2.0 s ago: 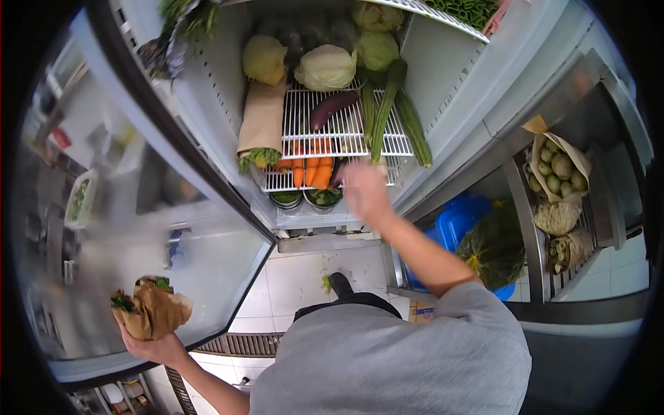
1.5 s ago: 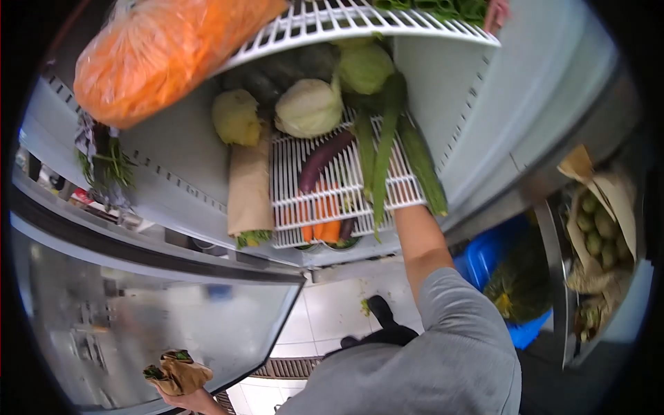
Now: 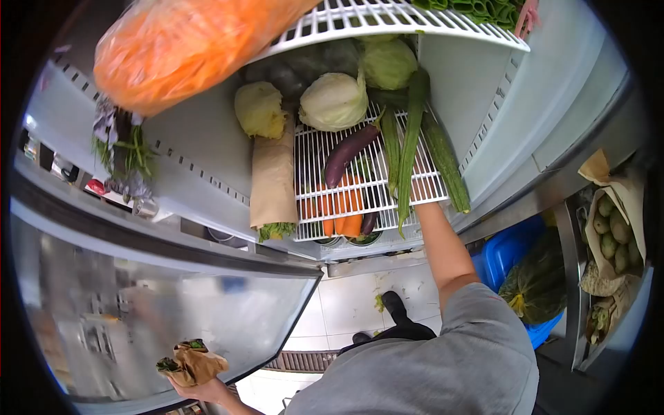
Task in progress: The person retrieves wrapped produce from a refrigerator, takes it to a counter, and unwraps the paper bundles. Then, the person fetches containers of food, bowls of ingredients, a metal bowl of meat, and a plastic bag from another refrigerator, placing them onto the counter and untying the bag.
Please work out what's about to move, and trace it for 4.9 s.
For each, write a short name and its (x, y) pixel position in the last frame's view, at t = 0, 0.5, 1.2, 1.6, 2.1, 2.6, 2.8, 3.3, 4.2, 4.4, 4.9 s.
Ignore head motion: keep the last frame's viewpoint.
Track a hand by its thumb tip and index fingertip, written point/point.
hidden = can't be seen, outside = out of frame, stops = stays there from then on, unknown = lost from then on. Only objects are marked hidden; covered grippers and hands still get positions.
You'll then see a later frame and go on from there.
large paper-wrapped bundle of greens: (203, 362) (203, 361) (206, 360) (207, 360) (205, 359) (204, 357) (205, 358) (211, 372) (215, 350) stops
slim paper-wrapped bundle of greens: (176, 371) (177, 371) (177, 367) (178, 366) (177, 370) (177, 368) (177, 368) (181, 374) (189, 359) (187, 359) hidden
fogged glass door of the produce refrigerator: (161, 306) (163, 302) (167, 303) (166, 310) (166, 300) (185, 307) (178, 299) (161, 339) (188, 303) (200, 296) (243, 302)
thick white radish with green top: hidden hidden (414, 321) (413, 294) (368, 173) stops
short curved white radish: hidden hidden hidden (445, 312) (388, 157) stops
long slender white radish: hidden hidden hidden hidden hidden hidden (399, 202) (417, 354) (394, 125) (383, 120) (383, 120)
long tapered white radish: hidden hidden hidden hidden hidden hidden (422, 195) (431, 354) (410, 113) (439, 169) (439, 169)
left hand: (195, 362)/(169, 375) (194, 364)/(170, 377) (190, 368)/(166, 374) (191, 372)/(167, 376) (192, 367)/(167, 375) (194, 361)/(170, 373) (191, 365)/(169, 374) (192, 381)/(169, 382) (202, 360)/(179, 364) (201, 356)/(179, 362) (205, 352)/(188, 361)
right hand: (406, 173)/(413, 160) (409, 182)/(416, 166) (412, 375)/(434, 333) (404, 369)/(455, 308) (385, 238)/(390, 219) (397, 200)/(409, 180) (400, 225)/(414, 213) (414, 380)/(418, 372) (396, 182)/(415, 146) (374, 298)/(362, 287) (400, 163)/(406, 149)

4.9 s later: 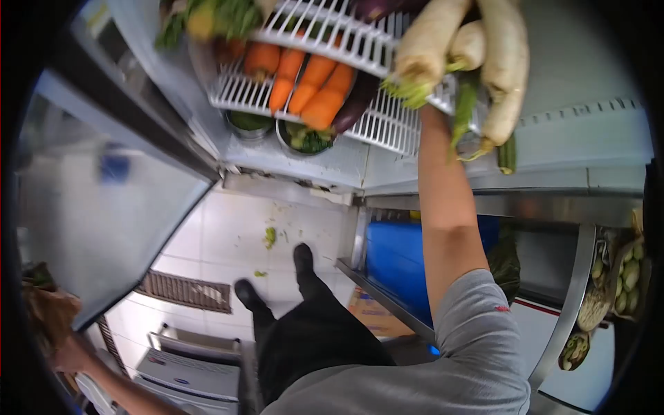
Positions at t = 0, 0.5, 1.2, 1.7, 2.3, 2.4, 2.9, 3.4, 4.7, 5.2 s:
large paper-wrapped bundle of greens: (52, 309) hidden hidden hidden (99, 294) (98, 297) (99, 290) (101, 292) hidden (112, 363)
slim paper-wrapped bundle of greens: hidden hidden hidden hidden hidden hidden (72, 306) (72, 306) hidden (88, 369)
fogged glass door of the produce refrigerator: (99, 207) (152, 204) (152, 200) (151, 192) (126, 194) (118, 190) (99, 194) (82, 192) hidden hidden
stubby white radish: hidden hidden hidden hidden hidden hidden (516, 129) (516, 2) stops
right hand: (402, 77)/(417, 67) (413, 93)/(414, 87) (431, 53)/(434, 50) (430, 48)/(440, 35) (435, 52)/(446, 48) (430, 61)/(442, 54) (497, 183)/(515, 186) (540, 79)/(543, 60) (384, 27)/(378, 23) (330, 294)/(324, 272)

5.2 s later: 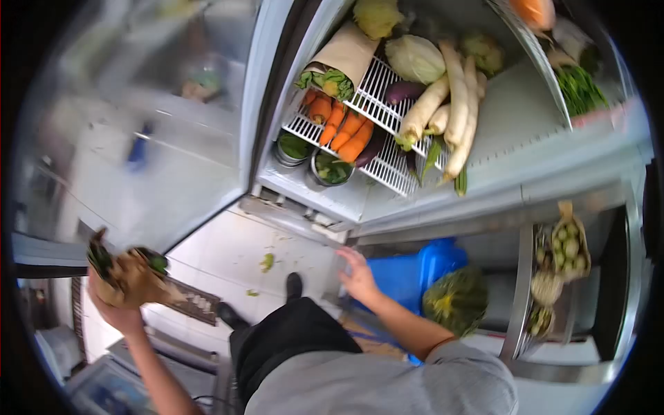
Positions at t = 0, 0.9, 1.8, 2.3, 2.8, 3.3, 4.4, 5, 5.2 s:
large paper-wrapped bundle of greens: (143, 278) hidden (107, 373) (49, 240) (71, 121) (96, 65) (108, 35) (120, 36) (119, 30)
slim paper-wrapped bundle of greens: (109, 275) hidden (127, 365) (63, 196) (68, 114) (85, 72) (94, 41) stops
fogged glass door of the produce refrigerator: (140, 135) (28, 248) (432, 188) (353, 109) (353, 109) (353, 109) hidden hidden hidden
right hand: (340, 270)/(339, 251) (288, 339)/(285, 327) (389, 325)/(378, 314) (88, 257)/(100, 233) (63, 120)/(74, 112) (91, 65)/(97, 67) (103, 39)/(104, 37) (118, 52)/(120, 51) (114, 59)/(116, 59)

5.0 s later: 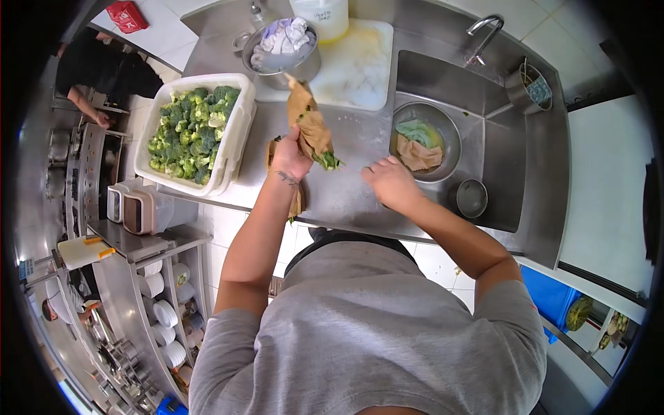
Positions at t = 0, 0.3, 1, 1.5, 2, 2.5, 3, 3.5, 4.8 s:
large paper-wrapped bundle of greens: (310, 124) (319, 126) (329, 147) (335, 136) (345, 134) (345, 134) (345, 134) (345, 134) hidden
left hand: (294, 125)/(310, 121) (303, 121)/(320, 121) (315, 142)/(323, 144) (305, 141)/(319, 137) (312, 166)/(315, 140) (332, 178)/(340, 162) (291, 185)/(272, 181) (285, 186)/(268, 170) unknown
right hand: (372, 185)/(370, 179) (357, 188)/(355, 183) (338, 142)/(340, 136) (359, 133)/(352, 126) (331, 162)/(324, 159) (305, 153)/(319, 108) (277, 171)/(281, 163) (283, 163)/(286, 164) unknown

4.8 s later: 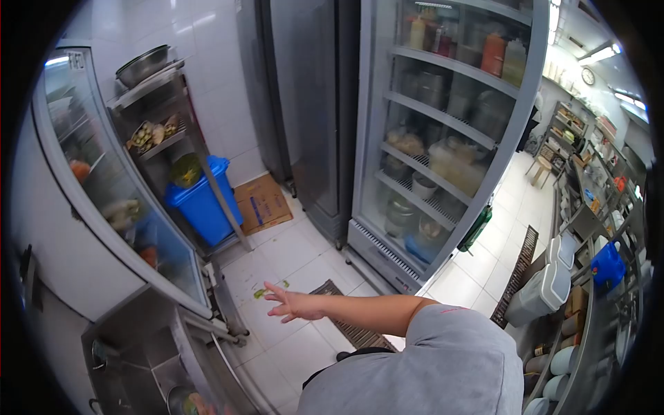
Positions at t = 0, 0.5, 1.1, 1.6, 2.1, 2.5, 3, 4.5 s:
gray-framed glass refrigerator door: (441, 140) (441, 140) (441, 140) (441, 140) (441, 140) (441, 140) (441, 140) (394, 125)

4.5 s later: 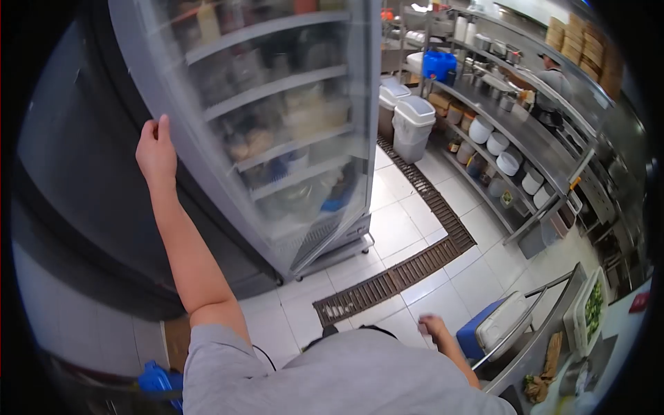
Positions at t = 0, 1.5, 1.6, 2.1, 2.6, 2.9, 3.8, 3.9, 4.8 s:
gray-framed glass refrigerator door: (275, 124) (370, 98) stops
round white food tub: (296, 163) (296, 163) (296, 163) (298, 159) (271, 187) (261, 179) (242, 195) (245, 195) (240, 208)
clear round plastic lid: hidden hidden hidden (296, 157) (268, 180) (261, 166) (240, 180) (244, 180) (238, 204)

